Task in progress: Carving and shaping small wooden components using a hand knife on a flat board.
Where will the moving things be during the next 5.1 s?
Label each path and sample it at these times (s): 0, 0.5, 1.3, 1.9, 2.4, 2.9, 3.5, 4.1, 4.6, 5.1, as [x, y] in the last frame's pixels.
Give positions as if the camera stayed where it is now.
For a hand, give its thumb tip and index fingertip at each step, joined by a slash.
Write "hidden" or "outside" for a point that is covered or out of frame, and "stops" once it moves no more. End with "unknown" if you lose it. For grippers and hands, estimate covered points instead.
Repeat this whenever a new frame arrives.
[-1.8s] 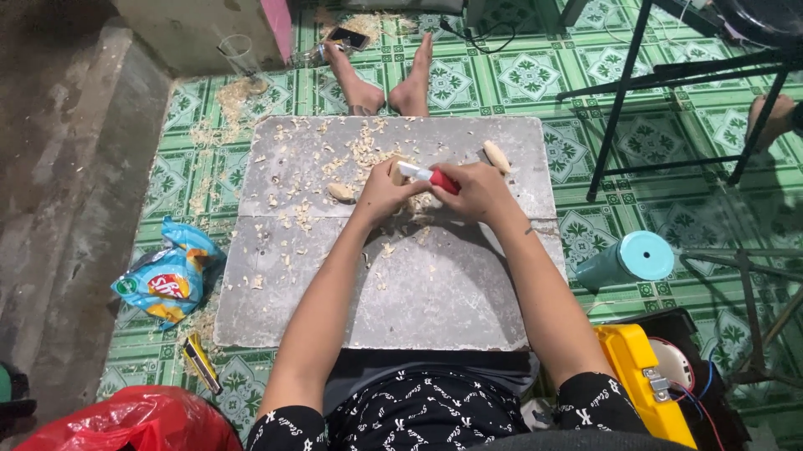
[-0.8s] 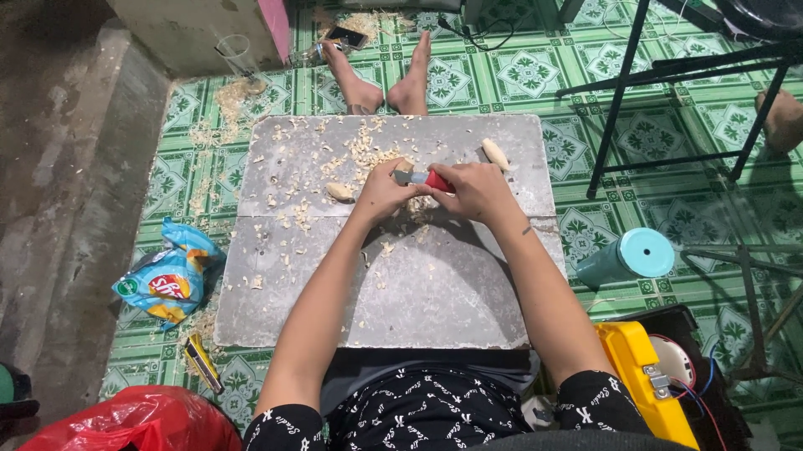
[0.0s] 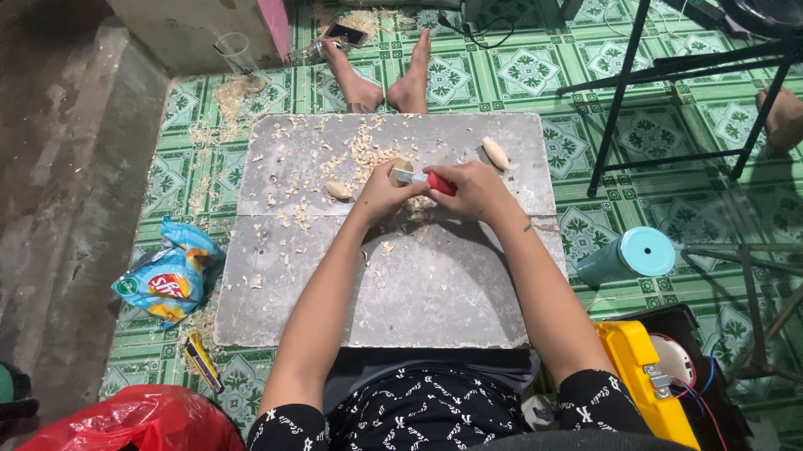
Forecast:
red-handled carving knife: [428, 180] [424, 184] [441, 161] [426, 184] [429, 176] [432, 169] [425, 186] [429, 175] [434, 167] [427, 182]
small wooden workpiece: [401, 169] [403, 174] [396, 169] [406, 173] [402, 167] [391, 166] [404, 174] [397, 170] [383, 162] [403, 170]
left hand: [431, 188]/[409, 183] [435, 198]/[408, 193] [434, 178]/[402, 184] [441, 198]/[409, 195] [437, 186]/[411, 188] [428, 176]/[397, 180] [432, 195]/[404, 194] [436, 186]/[403, 185] [421, 170]/[391, 173] [430, 190]/[403, 187]
right hand: [433, 192]/[429, 169] [432, 197]/[427, 173] [441, 175]/[445, 155] [430, 197]/[428, 175] [435, 189]/[432, 167] [433, 182]/[435, 160] [429, 197]/[426, 176] [432, 188]/[429, 166] [434, 179]/[434, 159] [431, 194]/[425, 171]

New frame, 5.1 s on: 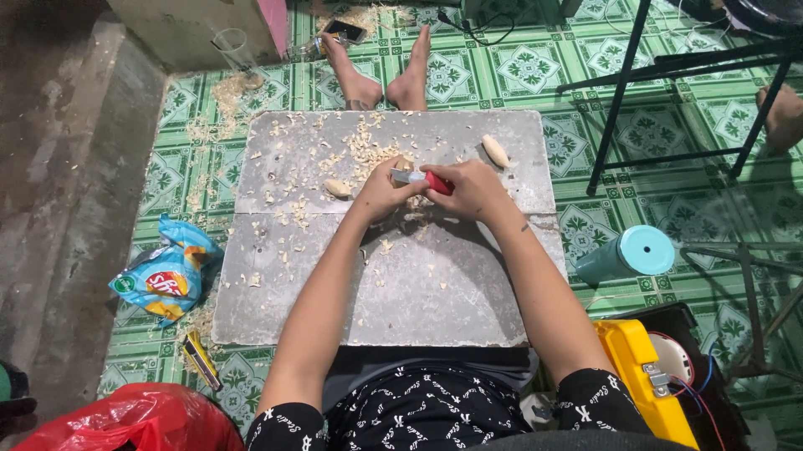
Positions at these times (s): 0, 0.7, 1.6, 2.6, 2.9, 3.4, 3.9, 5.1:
red-handled carving knife: [427, 179] [427, 173] [427, 172] [432, 163] [432, 163] [432, 163] [427, 174] [428, 174]
left hand: [430, 187]/[402, 185] [429, 179]/[402, 181] [429, 182]/[406, 176] [421, 169]/[389, 177] [424, 172]/[403, 176] [417, 175]/[411, 175] [418, 186]/[414, 171] [432, 185]/[406, 185]
right hand: [431, 192]/[425, 168] [432, 186]/[427, 161] [430, 185]/[428, 163] [433, 178]/[435, 155] [433, 177]/[434, 155] [433, 177]/[435, 157] [430, 187]/[429, 167] [435, 188]/[433, 166]

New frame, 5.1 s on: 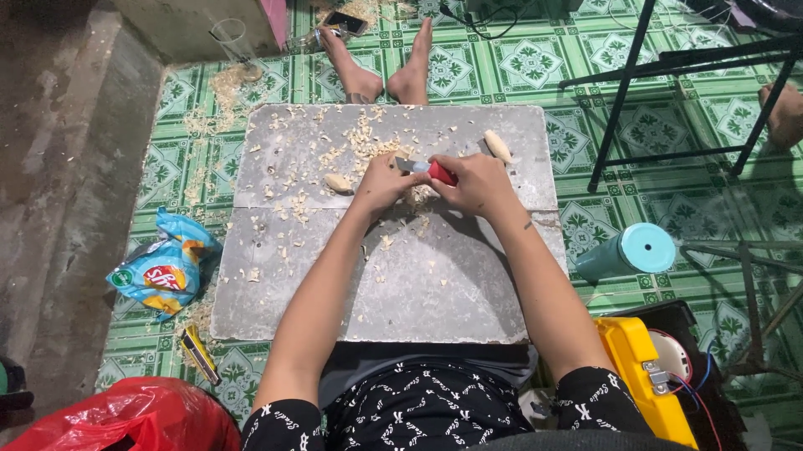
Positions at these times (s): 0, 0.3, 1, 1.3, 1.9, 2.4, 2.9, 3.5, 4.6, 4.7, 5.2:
left hand: [434, 180]/[407, 180] [431, 172]/[403, 172] [423, 163]/[395, 166] [426, 171]/[403, 166] [433, 179]/[410, 176] [429, 174]/[406, 172] [418, 165]/[397, 167] [427, 169]/[410, 172] [433, 185]/[412, 186] [434, 183]/[409, 185] [433, 177]/[407, 175]
right hand: [436, 183]/[435, 161] [435, 180]/[436, 157] [432, 176]/[435, 154] [432, 176]/[430, 154] [434, 182]/[429, 159] [430, 180]/[432, 154] [432, 173]/[435, 145] [430, 172]/[430, 144] [435, 190]/[430, 165] [435, 188]/[429, 162] [437, 183]/[438, 156]

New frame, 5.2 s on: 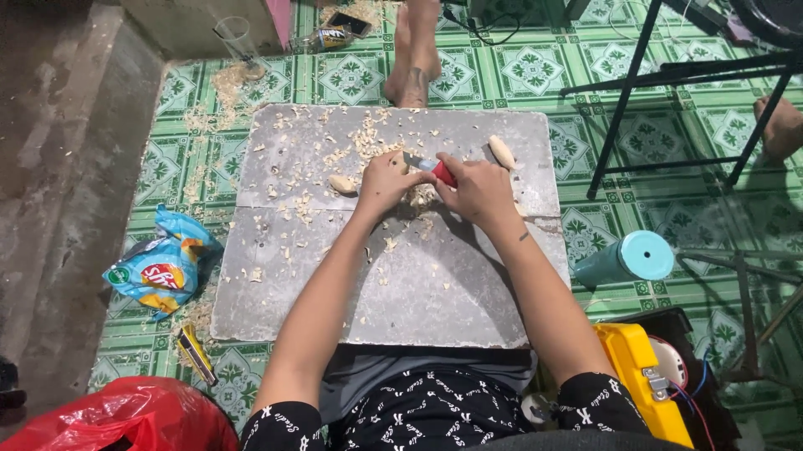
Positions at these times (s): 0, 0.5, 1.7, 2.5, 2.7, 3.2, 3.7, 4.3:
red-handled carving knife: [434, 168] [431, 167] [427, 167] [455, 152] [461, 154] [455, 153] [469, 145] [449, 149]
small wooden workpiece: [399, 160] [396, 160] [404, 164] [402, 158] [410, 164] [418, 168] [408, 164] [404, 160]
left hand: [434, 179]/[409, 177] [432, 178]/[407, 175] [425, 163]/[410, 177] [428, 160]/[413, 163] [433, 165]/[417, 165] [430, 173]/[422, 168] [431, 167]/[419, 167] [418, 152]/[413, 151]
right hand: [439, 184]/[440, 158] [435, 184]/[439, 157] [427, 183]/[427, 154] [439, 160]/[443, 169] [434, 164]/[440, 159] [432, 166]/[436, 164] [451, 156]/[444, 152] [439, 160]/[444, 159]

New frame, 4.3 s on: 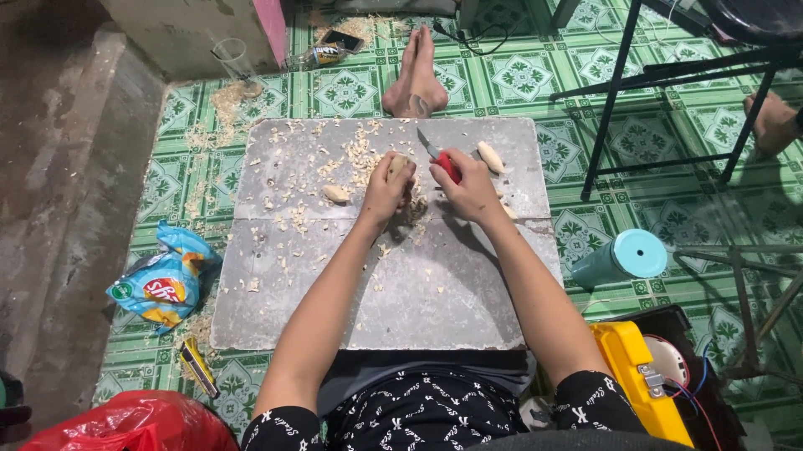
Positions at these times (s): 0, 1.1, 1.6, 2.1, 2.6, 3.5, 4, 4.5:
red-handled carving knife: [440, 158] [427, 174] [425, 180] [430, 166] [425, 178] [427, 181] [433, 170] [424, 184]
left hand: [411, 162]/[406, 161] [423, 174]/[409, 178] [429, 187]/[417, 184] [424, 176]/[400, 185] [426, 187]/[408, 184] [431, 188]/[403, 188] [427, 179]/[397, 184] [427, 194]/[410, 186]
right hand: [431, 169]/[436, 168] [426, 190]/[429, 173] [429, 197]/[429, 177] [432, 183]/[436, 165] [429, 193]/[428, 171] [432, 194]/[430, 171] [436, 185]/[437, 163] [428, 197]/[423, 176]

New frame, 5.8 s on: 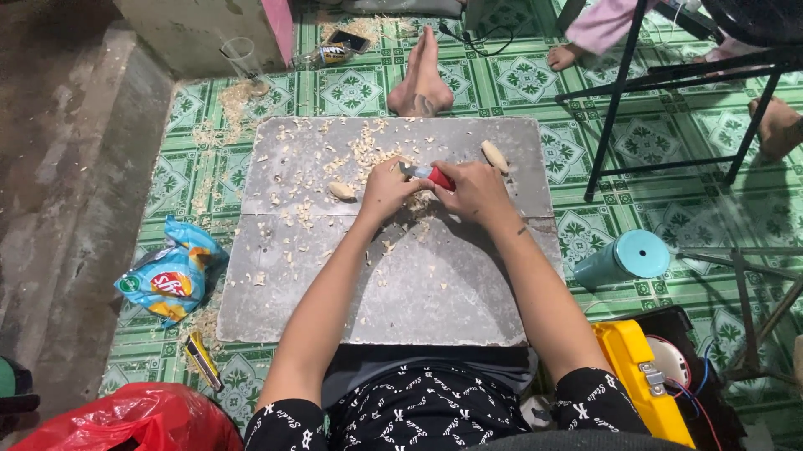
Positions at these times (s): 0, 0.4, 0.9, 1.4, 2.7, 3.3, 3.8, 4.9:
red-handled carving knife: [430, 174] [436, 164] [429, 179] [431, 177] [430, 179] [429, 175] [438, 162] [442, 159]
left hand: [437, 185]/[412, 182] [431, 179]/[401, 179] [431, 184]/[418, 177] [435, 187]/[416, 178] [430, 186]/[411, 172] [434, 185]/[412, 180] [426, 168]/[398, 170] [419, 167]/[411, 156]
right hand: [436, 189]/[435, 168] [437, 181]/[439, 159] [433, 193]/[428, 171] [435, 190]/[433, 167] [434, 191]/[429, 168] [434, 190]/[433, 165] [440, 177]/[441, 156] [440, 173]/[441, 154]

